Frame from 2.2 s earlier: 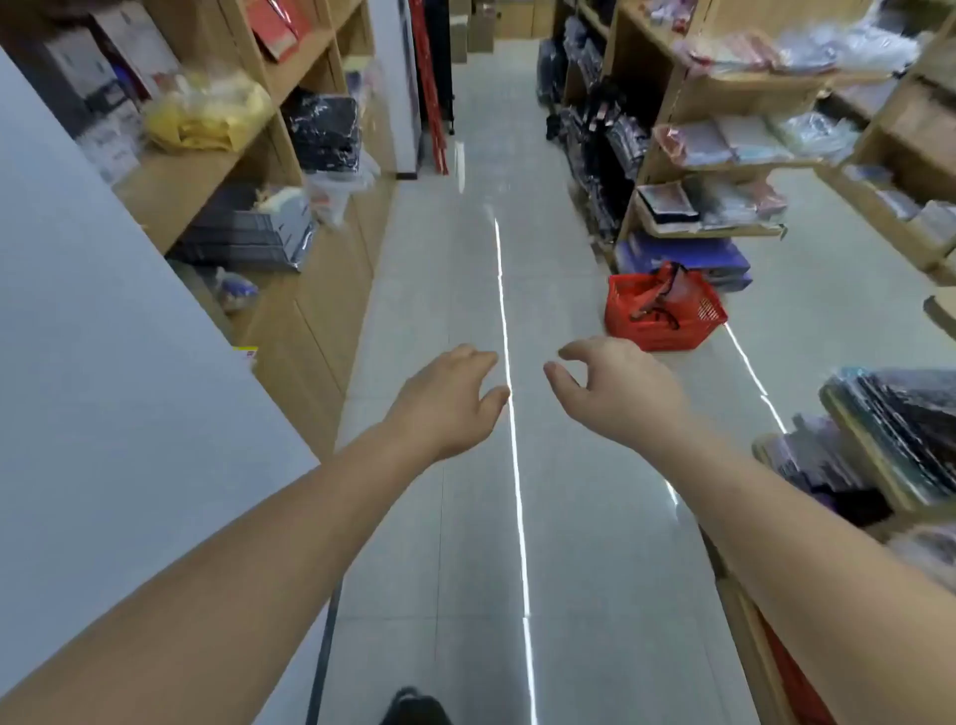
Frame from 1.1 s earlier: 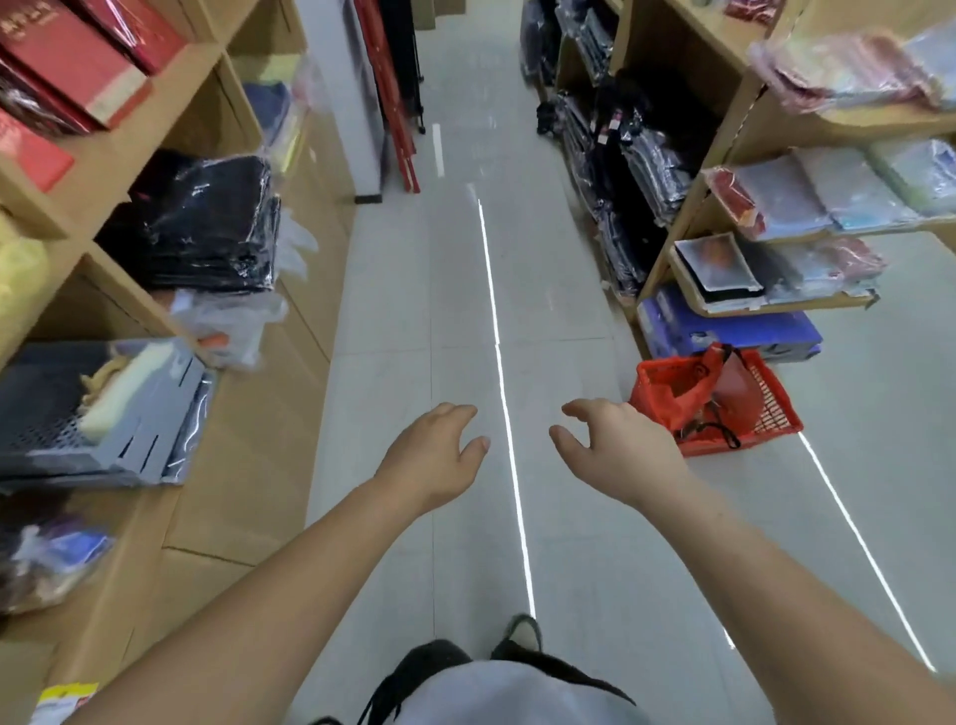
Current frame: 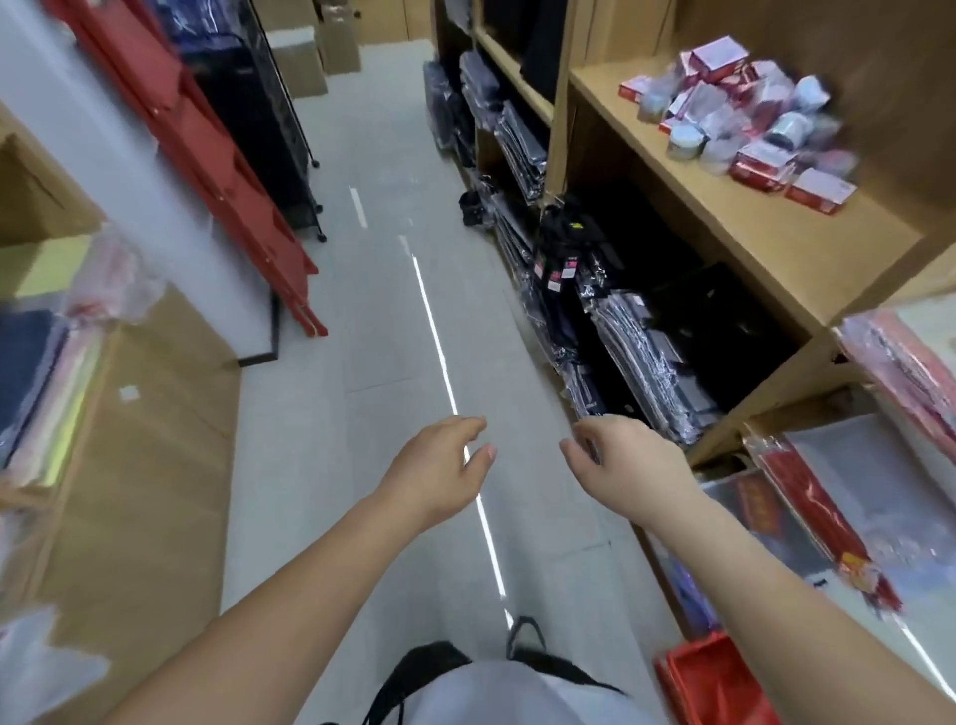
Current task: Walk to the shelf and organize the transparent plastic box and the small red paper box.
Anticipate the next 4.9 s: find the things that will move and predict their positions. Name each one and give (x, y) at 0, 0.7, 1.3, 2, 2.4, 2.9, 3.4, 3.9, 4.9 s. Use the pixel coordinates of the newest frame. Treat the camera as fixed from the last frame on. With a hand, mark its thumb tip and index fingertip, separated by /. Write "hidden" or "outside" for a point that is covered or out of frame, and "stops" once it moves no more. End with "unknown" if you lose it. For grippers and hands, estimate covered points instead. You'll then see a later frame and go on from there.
clear tub of silver pins with yellow sticker: hidden (683, 57) (683, 57) (683, 57) (687, 58) (639, 54) (635, 57) (633, 58) (635, 44)
clear tub of silver clips: hidden hidden hidden (662, 97) (662, 97) (662, 97) (663, 84) (667, 10) outside
red and white staple box: hidden hidden hidden outside outside outside outside (682, 1) (662, 15)
left hand: (489, 447)/(482, 427) (538, 105)/(540, 98) (616, 51)/(622, 47) (651, 61)/(661, 67) (680, 60)/(697, 52) (637, 59)/(647, 43) (631, 61)/(634, 53) (632, 62)/(635, 50) (647, 63)/(657, 59)
right hand: (567, 441)/(576, 438) (557, 95)/(567, 103) (644, 33)/(649, 45) (685, 56)/(715, 50) (715, 43)/(738, 44) (665, 44)/(672, 42) (638, 86)/(658, 83) (658, 19)/(671, 15) (670, 47)/(677, 49)

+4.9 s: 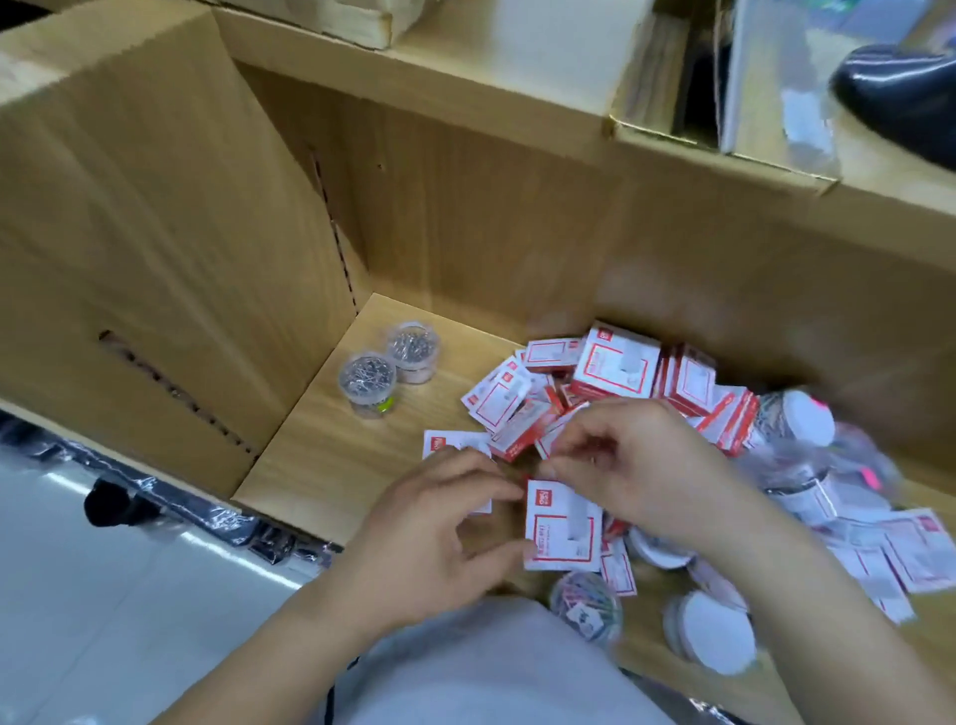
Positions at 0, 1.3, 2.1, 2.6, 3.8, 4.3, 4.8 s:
clear tub of coloured pins with label: (586, 607) (505, 422) (421, 355) stops
red and white staple box: (456, 456) (456, 456) (457, 470) (473, 447) outside outside outside
red and white staple box: (563, 525) (401, 471) (348, 459) (369, 441) outside outside outside
left hand: (532, 543)/(523, 491) (414, 459)/(391, 427) (364, 438)/(331, 412) (384, 426)/(373, 393) outside (877, 665)/(854, 609) (872, 663)/(852, 621)
right hand: (544, 470)/(562, 466) (480, 455)/(499, 386) (425, 481)/(436, 419) (450, 499)/(458, 424) outside outside (928, 591)/(937, 551)

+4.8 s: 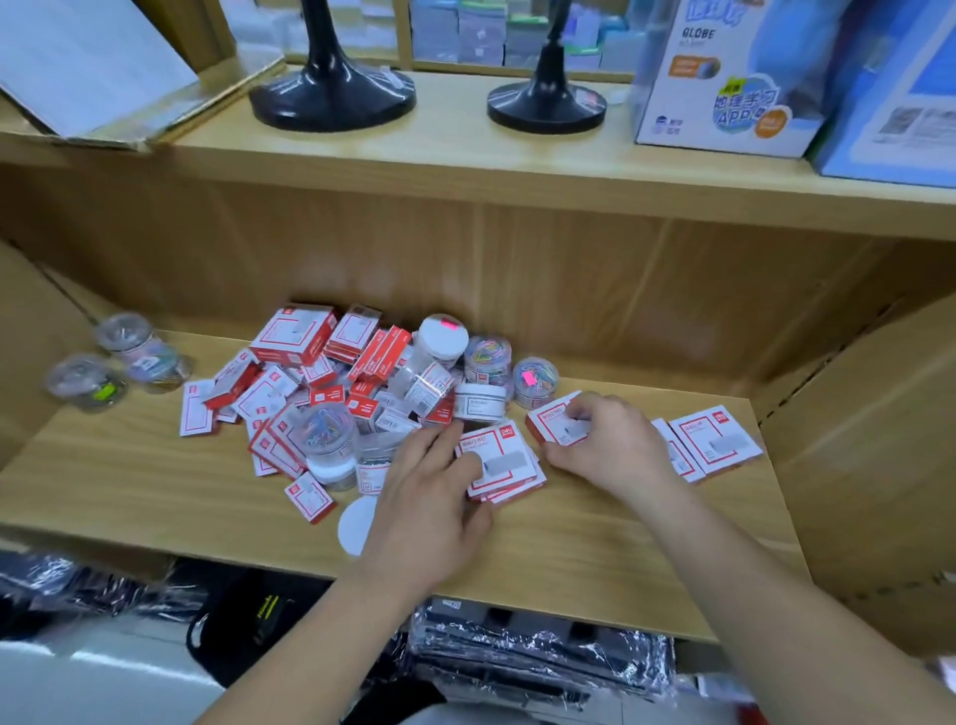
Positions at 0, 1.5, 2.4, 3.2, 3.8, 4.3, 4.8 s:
red and white staple box: (560, 422) (677, 431) stops
red and white staple box: (497, 456) (524, 482) (700, 529) (717, 536) stops
red and white staple box: (512, 483) (512, 483) (512, 483) (559, 476) (603, 481) stops
clear jar with white lid: (358, 526) hidden hidden (377, 525) (385, 523) (404, 445) (415, 445)
clear tub of coloured paper clips: (446, 492) (446, 492) (446, 492) (446, 492) (455, 486) (488, 486) (497, 473)
clear jar of silver pins: (379, 463) (379, 463) (379, 463) (379, 463) (379, 463) (385, 478) (401, 478)
left hand: (487, 507)/(474, 479) (423, 559)/(415, 509) (448, 561)/(438, 497) (378, 568)/(385, 529) (401, 552)/(375, 492) (404, 470)/(380, 421) (417, 474)/(394, 425)
right hand: (539, 443)/(565, 416) (509, 525)/(521, 452) (663, 544)/(722, 518) (564, 517)/(564, 496) (439, 521)/(458, 489) (456, 506)/(484, 473) (467, 503)/(488, 462)

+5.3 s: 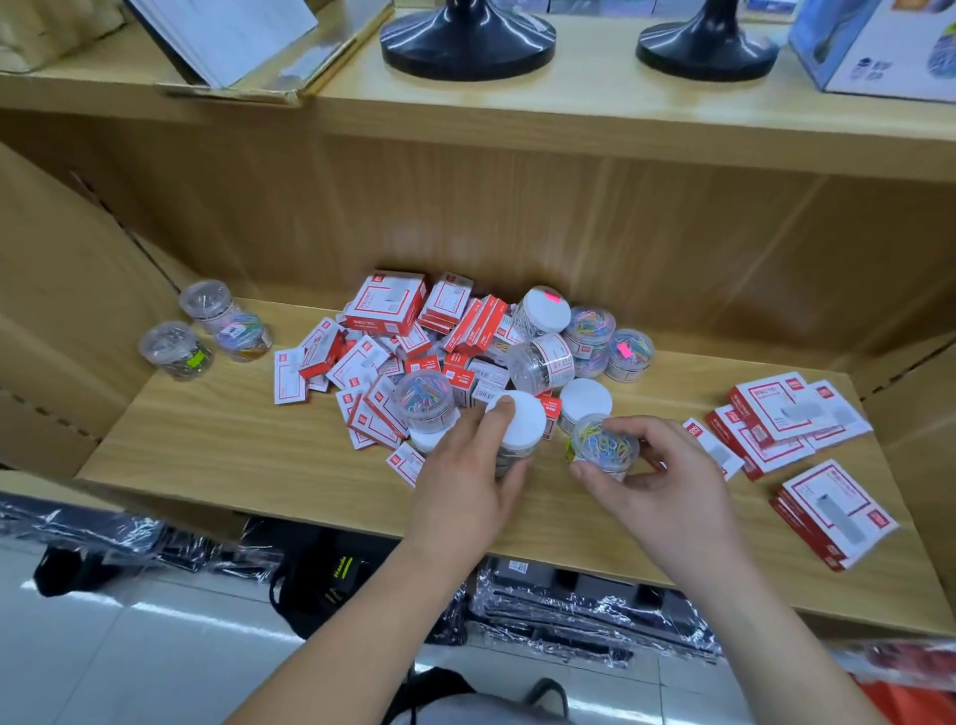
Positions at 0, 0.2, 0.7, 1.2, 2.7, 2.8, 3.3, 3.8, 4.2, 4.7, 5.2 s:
clear jar with white lid: (515, 425) (513, 432) (211, 415) (162, 383) (151, 365) stops
clear tub of coloured paper clips: (605, 445) (598, 433) (259, 384) (220, 378) (208, 369) stops
clear jar of silver pins: (509, 459) (500, 466) (204, 462) hidden (135, 403) stops
clear tub of coloured paper clips: (424, 399) (424, 399) (424, 399) (424, 399) (407, 375) (365, 361) (220, 322) stops
clear jar of silver pins with printed label: (541, 363) (541, 363) (541, 363) (541, 363) (541, 363) (541, 363) (541, 363) (541, 363) (541, 363) (539, 354) (246, 424)
left hand: (525, 463)/(509, 406) (525, 477)/(500, 414) (216, 444)/(167, 392) (141, 416)/(96, 366) (332, 422)/(337, 386) (289, 419)/(292, 385) (146, 441)/(137, 404) (259, 431)/(261, 400) (408, 454)/(408, 421) (411, 425)/(415, 393) (264, 439)/(222, 402)
right hand: (575, 472)/(599, 431) (570, 460)/(595, 417) (241, 419)/(250, 370) (217, 397)/(214, 371) (385, 402)/(399, 359) (346, 394)/(351, 345) (199, 342)/(207, 305) (263, 371)/(264, 368) (502, 431)/(505, 418) (515, 346)/(534, 341) (310, 399)/(306, 420)

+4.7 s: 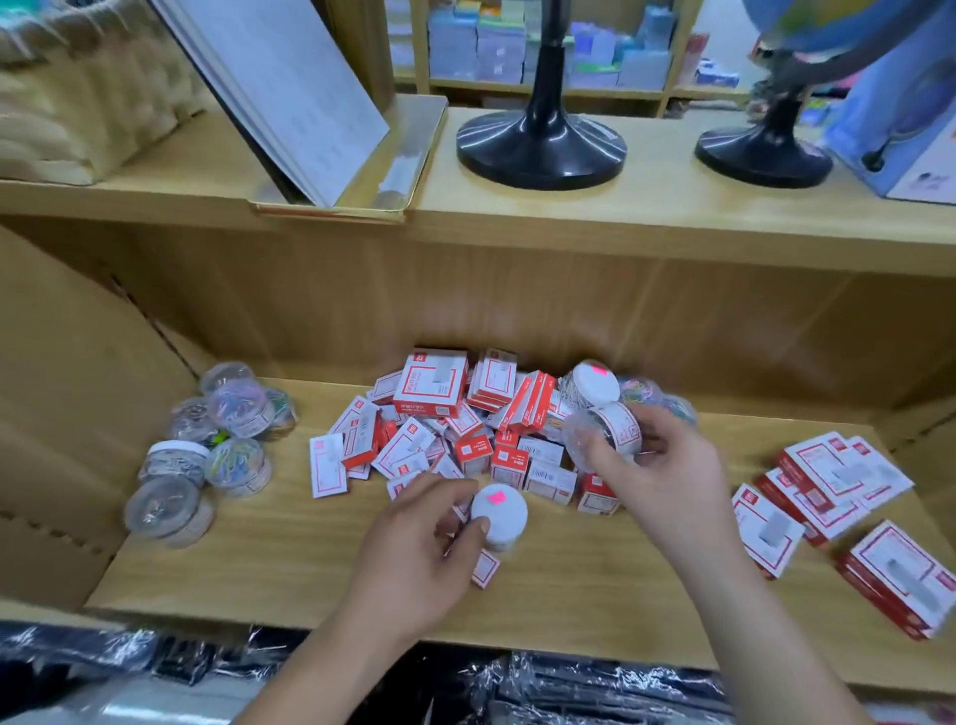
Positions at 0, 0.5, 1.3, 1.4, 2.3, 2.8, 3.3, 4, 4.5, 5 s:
clear jar of silver pins with printed label: (603, 435) (298, 529) (235, 511) stops
bunch of small red and white boxes: (419, 500) (419, 500) (419, 500) (424, 496) (428, 501) (519, 497) (536, 522) (573, 550) (671, 566) (861, 562)
small red and white box: hidden hidden (397, 510) (397, 510) (416, 496) (425, 489) (460, 529) (464, 553) (579, 582) (745, 574)
left hand: (482, 522)/(485, 487) (321, 551)/(271, 513) (413, 542)/(393, 484) (440, 521)/(399, 483) (438, 520)/(400, 468) (439, 513)/(405, 451) (462, 529)/(446, 498) (475, 588)/(451, 527) (601, 628)/(582, 569) (775, 624)/(743, 559)
right hand: (588, 432)/(604, 425) (378, 505)/(377, 530) (500, 519)/(496, 501) (492, 544)/(499, 510) (438, 506)/(431, 460) (519, 479)/(530, 451) (536, 503)/(549, 478) (572, 531)/(581, 506) (667, 543)/(672, 513) (857, 541)/(870, 518)

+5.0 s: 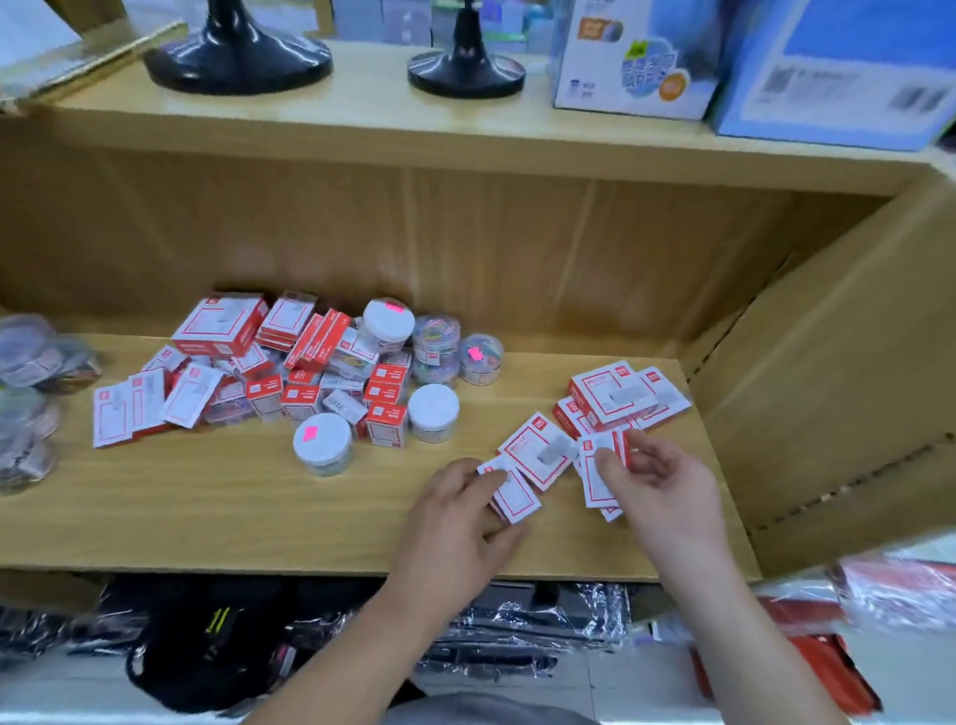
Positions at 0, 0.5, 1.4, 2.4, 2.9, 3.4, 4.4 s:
white-lidded jar with pink sticker: (323, 444) (323, 444) (323, 444) (323, 444) (356, 429) (166, 456) hidden
clear jar with white lid: (433, 413) (433, 413) (298, 508) (282, 457) (320, 418) (126, 413) outside
clear tub of coloured paper clips: (436, 338) (436, 338) (442, 340) (403, 385) (393, 367) (261, 351) (66, 330)
bunch of small red and white boxes: (603, 469) (652, 419) (694, 444) stops
small red and white box: (509, 489) (529, 440) hidden hidden hidden hidden hidden
left hand: (526, 530)/(509, 476) (551, 473)/(529, 435) (330, 519)/(288, 491) (292, 492)/(306, 417) (340, 447)/(322, 401) (167, 443)/(105, 389) outside
right hand: (602, 450)/(619, 431) (645, 400)/(672, 392) (440, 376)/(452, 324) (366, 409)/(387, 380) (351, 390)/(377, 361) (221, 388)/(229, 346) (42, 324)/(46, 328)

